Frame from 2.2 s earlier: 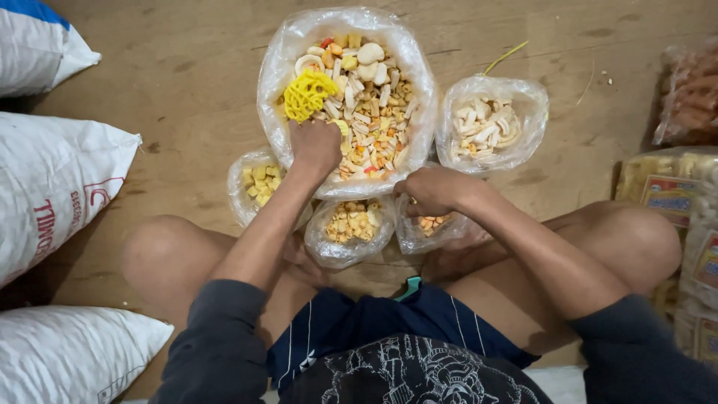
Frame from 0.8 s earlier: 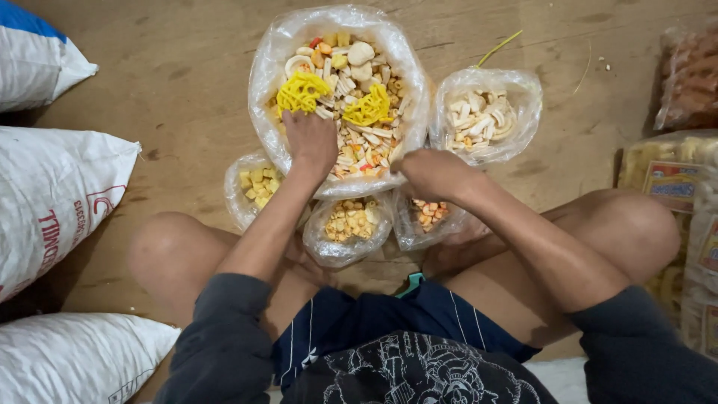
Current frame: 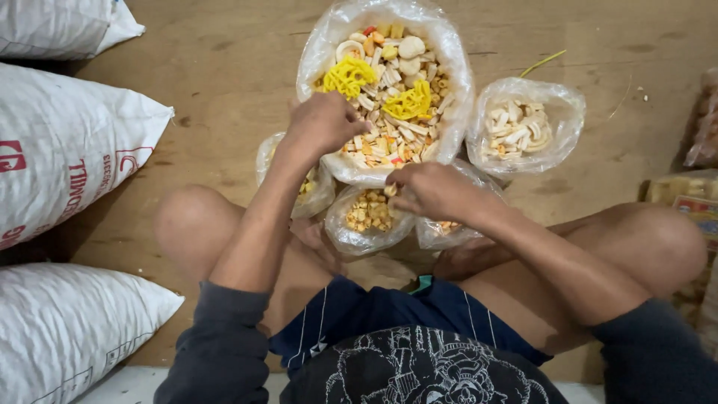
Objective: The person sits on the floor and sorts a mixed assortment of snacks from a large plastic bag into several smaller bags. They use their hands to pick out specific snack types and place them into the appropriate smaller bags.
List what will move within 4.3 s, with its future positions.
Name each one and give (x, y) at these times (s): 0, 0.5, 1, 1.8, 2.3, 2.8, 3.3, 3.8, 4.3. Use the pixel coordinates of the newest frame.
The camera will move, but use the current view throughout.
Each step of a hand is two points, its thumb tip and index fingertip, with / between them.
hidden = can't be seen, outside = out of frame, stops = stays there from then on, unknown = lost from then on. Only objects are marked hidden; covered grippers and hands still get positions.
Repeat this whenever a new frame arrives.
yellow lattice wheel cracker: (348, 76) (348, 76) (348, 76) (350, 83) (377, 116) stops
left hand: (371, 137)/(361, 141) (350, 131)/(353, 134) (359, 131)/(360, 137) (353, 134)/(356, 139) (411, 151)/(414, 141) (369, 141)/(370, 140) (410, 152)/(408, 148) (374, 140)/(382, 141) (379, 139)/(381, 143)
right hand: (393, 206)/(393, 192) (399, 182)/(399, 172) (411, 168)/(413, 161) (415, 167)/(416, 159) (417, 155)/(417, 137) (517, 136)/(523, 120) (430, 155)/(428, 138) (428, 153)/(430, 153) (429, 157)/(433, 159)

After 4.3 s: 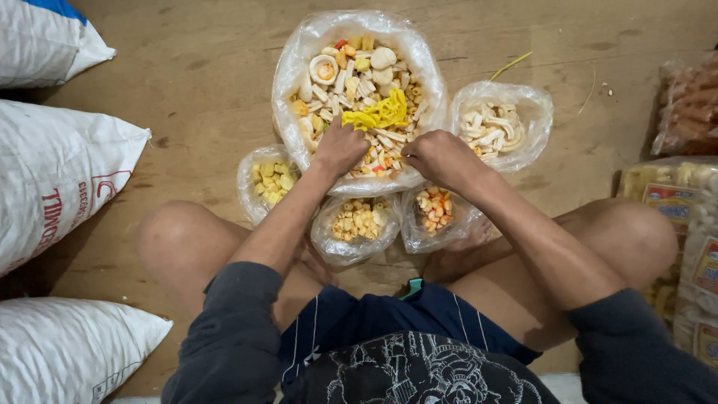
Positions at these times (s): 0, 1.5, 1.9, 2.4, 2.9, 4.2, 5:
left hand: (359, 148)/(361, 152) (309, 113)/(306, 113) (310, 111)/(307, 116) (363, 128)/(362, 122) (329, 113)/(327, 111) (327, 116)/(323, 115) (364, 140)/(364, 134)
right hand: (408, 163)/(413, 165) (370, 209)/(363, 204) (376, 202)/(371, 199) (373, 133)/(373, 107) (394, 136)/(397, 124) (386, 154)/(387, 136) (365, 145)/(369, 130)

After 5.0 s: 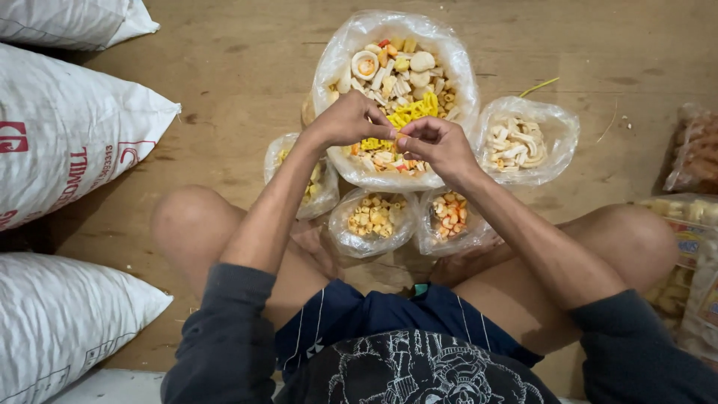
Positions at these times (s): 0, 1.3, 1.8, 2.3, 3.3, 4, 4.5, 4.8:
pale yellow stick snack: hidden (407, 134) (385, 187) hidden hidden hidden hidden hidden
left hand: (396, 138)/(395, 133) (404, 143)/(399, 145) (386, 145)/(378, 146) (365, 156)/(347, 141) (376, 158)/(370, 146) (365, 212)/(364, 196) (350, 164)/(346, 156) (360, 150)/(363, 150)
right hand: (397, 142)/(403, 129) (409, 147)/(407, 126) (393, 190)/(392, 189) (425, 162)/(425, 162) (410, 155)/(409, 136) (430, 155)/(427, 153) (420, 153)/(421, 148) (436, 153)/(433, 137)

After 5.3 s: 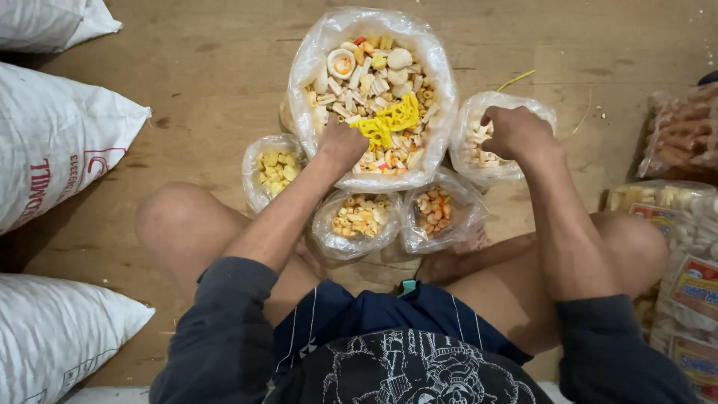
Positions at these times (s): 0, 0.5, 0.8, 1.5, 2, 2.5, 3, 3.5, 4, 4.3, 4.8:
left hand: (347, 150)/(351, 158) (361, 159)/(362, 152) (396, 151)/(396, 140) (358, 155)/(360, 158) (414, 154)/(416, 144) (352, 156)/(355, 154) (345, 147)/(347, 152) (390, 146)/(386, 147) (337, 131)/(338, 130) (337, 131)/(339, 133) (358, 136)/(357, 136)
right hand: (483, 145)/(486, 127) (415, 157)/(410, 140) (406, 159)/(407, 148) (468, 133)/(471, 118) (410, 162)/(411, 149) (470, 149)/(482, 148) (469, 132)/(476, 121) (398, 153)/(389, 137) (479, 140)/(488, 128) (471, 135)/(473, 124) (412, 162)/(409, 143)

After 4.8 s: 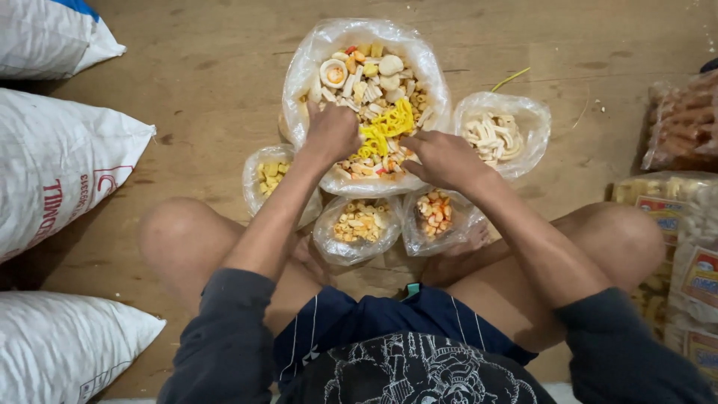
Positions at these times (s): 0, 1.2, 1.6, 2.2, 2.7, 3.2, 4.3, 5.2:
left hand: (352, 143)/(351, 143) (351, 122)/(349, 124) (353, 122)/(353, 127) (403, 137)/(396, 138) (313, 123)/(314, 122) (323, 111)/(325, 114) (361, 121)/(359, 116) (350, 178)/(349, 160)
right hand: (406, 166)/(402, 146) (453, 156)/(467, 150) (453, 160)/(464, 150) (401, 158)/(404, 131) (377, 210)/(376, 196) (382, 178)/(381, 167) (394, 173)/(392, 164) (374, 203)/(372, 198)

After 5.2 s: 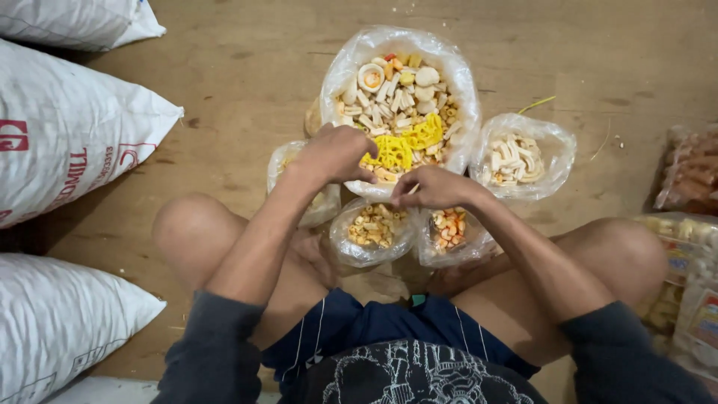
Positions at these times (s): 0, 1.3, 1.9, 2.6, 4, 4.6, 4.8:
left hand: (375, 180)/(374, 163) (361, 172)/(358, 162) (396, 160)/(390, 151) (354, 193)/(345, 181) (374, 211)/(379, 197) (367, 198)/(365, 185) (363, 194)/(360, 181)
right hand: (396, 206)/(393, 201) (437, 137)/(438, 134) (400, 146)/(397, 147) (374, 175)/(376, 169) (435, 143)/(437, 134) stops

